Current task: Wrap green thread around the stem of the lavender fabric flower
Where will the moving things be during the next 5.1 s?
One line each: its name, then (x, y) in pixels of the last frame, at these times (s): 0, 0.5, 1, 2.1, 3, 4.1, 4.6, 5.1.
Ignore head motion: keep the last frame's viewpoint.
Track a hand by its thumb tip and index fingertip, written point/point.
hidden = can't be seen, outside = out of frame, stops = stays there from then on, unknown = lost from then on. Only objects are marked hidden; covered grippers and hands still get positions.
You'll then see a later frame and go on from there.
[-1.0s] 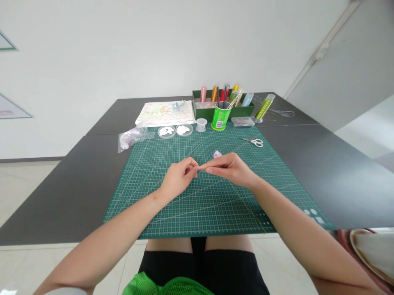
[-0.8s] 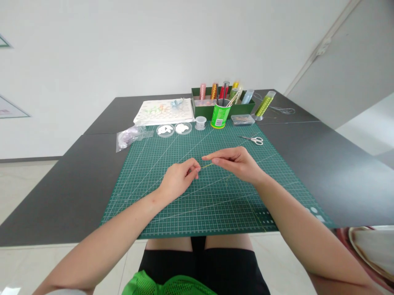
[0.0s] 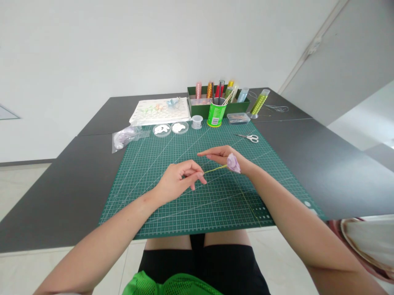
lavender fabric flower with green stem: (232, 164) (203, 133) (210, 152) (211, 139) (202, 131) (214, 144) stops
thin green thread: (201, 164) (190, 166) (198, 167) (195, 167) (236, 180) (232, 206) stops
left hand: (202, 174)/(201, 178) (185, 153)/(183, 159) (189, 164)/(189, 167) (189, 160)/(188, 163) (186, 151)/(184, 154) (198, 161)/(196, 166) (195, 158)/(195, 167) (198, 161)/(195, 167)
right hand: (205, 157)/(197, 156) (202, 174)/(192, 175) (212, 171)/(201, 173) (205, 173)/(197, 175) (218, 135)/(211, 144) (196, 155)/(197, 160) stops

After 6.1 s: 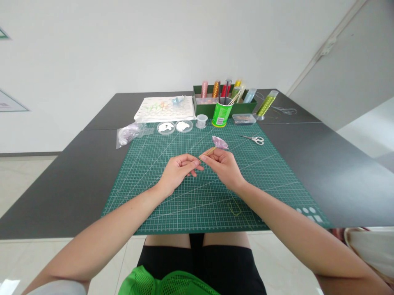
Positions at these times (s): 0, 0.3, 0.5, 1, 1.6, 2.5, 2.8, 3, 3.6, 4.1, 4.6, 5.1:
lavender fabric flower with green stem: (219, 144) (218, 144) (212, 139) (214, 149) (238, 181) (207, 137) (216, 154) (226, 173) (236, 164) (219, 143) (222, 151) (237, 179)
thin green thread: (235, 206) (234, 204) (231, 199) (199, 166) (206, 163) (194, 168) (202, 167) (206, 166) (241, 189) (197, 166) (202, 169) (247, 188)
left hand: (201, 162)/(199, 166) (199, 160)/(198, 163) (196, 157)/(195, 161) (196, 163)/(194, 167) (208, 180)/(205, 184) (187, 154)/(186, 159) (195, 165)/(194, 168) (201, 175)/(201, 179) (205, 173)/(201, 177) (192, 158)/(191, 163) (196, 161)/(195, 164) (207, 176)/(205, 178)
right hand: (199, 156)/(201, 160) (199, 157)/(199, 161) (198, 160)/(198, 164) (203, 170)/(199, 172) (209, 151)/(202, 152) (203, 181)/(198, 183) (212, 171)/(203, 173) (214, 160)/(206, 160) (208, 164)/(203, 165) (205, 174)/(199, 174) (218, 179)/(204, 179) (230, 146)/(208, 153)

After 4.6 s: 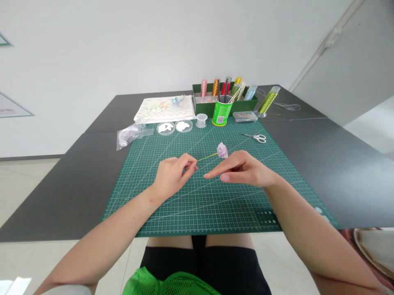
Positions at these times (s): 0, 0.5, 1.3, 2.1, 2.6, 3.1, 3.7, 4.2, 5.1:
lavender fabric flower with green stem: (222, 151) (238, 180) (220, 148) (197, 124) (197, 123) (221, 149) (215, 143) (202, 147) (210, 138)
thin green thread: (201, 170) (248, 189) (236, 196) (208, 155) (226, 167) hidden hidden (211, 184) hidden
left hand: (195, 162)/(195, 165) (207, 177)/(205, 179) (194, 159)/(190, 164) (179, 146)/(175, 150) (179, 145)/(175, 150) (199, 159)/(196, 164) (197, 158)/(196, 163) (197, 159)/(201, 156) (198, 159)/(199, 162)
right hand: (218, 181)/(204, 180) (230, 146)/(207, 153) (205, 162)/(193, 174) (215, 148)/(217, 149) (223, 142)/(219, 144) (192, 162)/(184, 155) (195, 157)/(196, 160) (190, 168)/(192, 171) (197, 158)/(198, 160)

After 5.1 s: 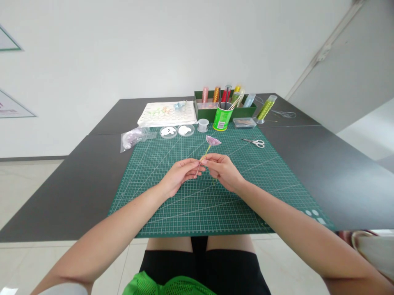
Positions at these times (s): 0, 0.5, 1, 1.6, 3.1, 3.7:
lavender fabric flower with green stem: (212, 142) (215, 143) (206, 137) (203, 167) (222, 148) (211, 141)
thin green thread: hidden hidden (199, 162) (227, 177) (230, 183) (220, 172)
left hand: (201, 161)/(202, 165) (204, 164)/(202, 167) (198, 159)/(196, 162) (195, 170)/(197, 174) (203, 162)/(198, 166) (192, 156)/(191, 158)
right hand: (201, 160)/(201, 163) (201, 160)/(202, 163) (199, 163)/(201, 167) (212, 165)/(206, 166) (197, 178)/(193, 180) (228, 146)/(226, 141)

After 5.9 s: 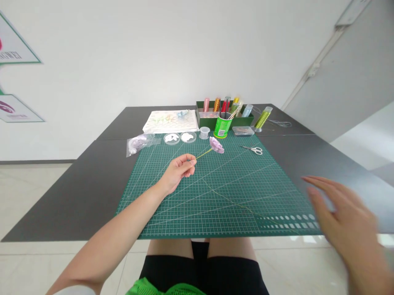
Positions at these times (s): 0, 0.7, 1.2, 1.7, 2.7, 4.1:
lavender fabric flower with green stem: (215, 145) (210, 148) (210, 145) (210, 146) (213, 145) (207, 142)
thin green thread: (219, 193) hidden hidden hidden hidden (198, 162)
right hand: (311, 192)/(295, 180) (194, 156)/(198, 163) (195, 160)/(200, 164) stops

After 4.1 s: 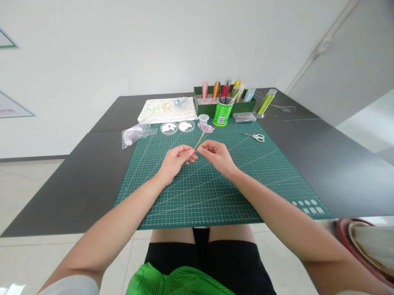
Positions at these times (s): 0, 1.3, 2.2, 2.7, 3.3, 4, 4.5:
lavender fabric flower with green stem: (206, 129) hidden (237, 172) (205, 125) (206, 134) (225, 166) (235, 161)
thin green thread: (196, 151) (198, 160) (204, 162) (195, 154) (195, 156) (207, 150) (205, 153)
left hand: (196, 150)/(195, 154) (193, 160)/(194, 164) (208, 175)/(204, 178) (190, 147)/(187, 151) (185, 148)/(185, 151) (199, 166)/(200, 169) (205, 168)/(205, 171)
right hand: (195, 148)/(199, 153) (200, 158)/(200, 165) (200, 155)/(204, 156) (196, 157)/(197, 160) (201, 157)/(200, 164) (217, 138)/(209, 142) (216, 145)/(203, 143)

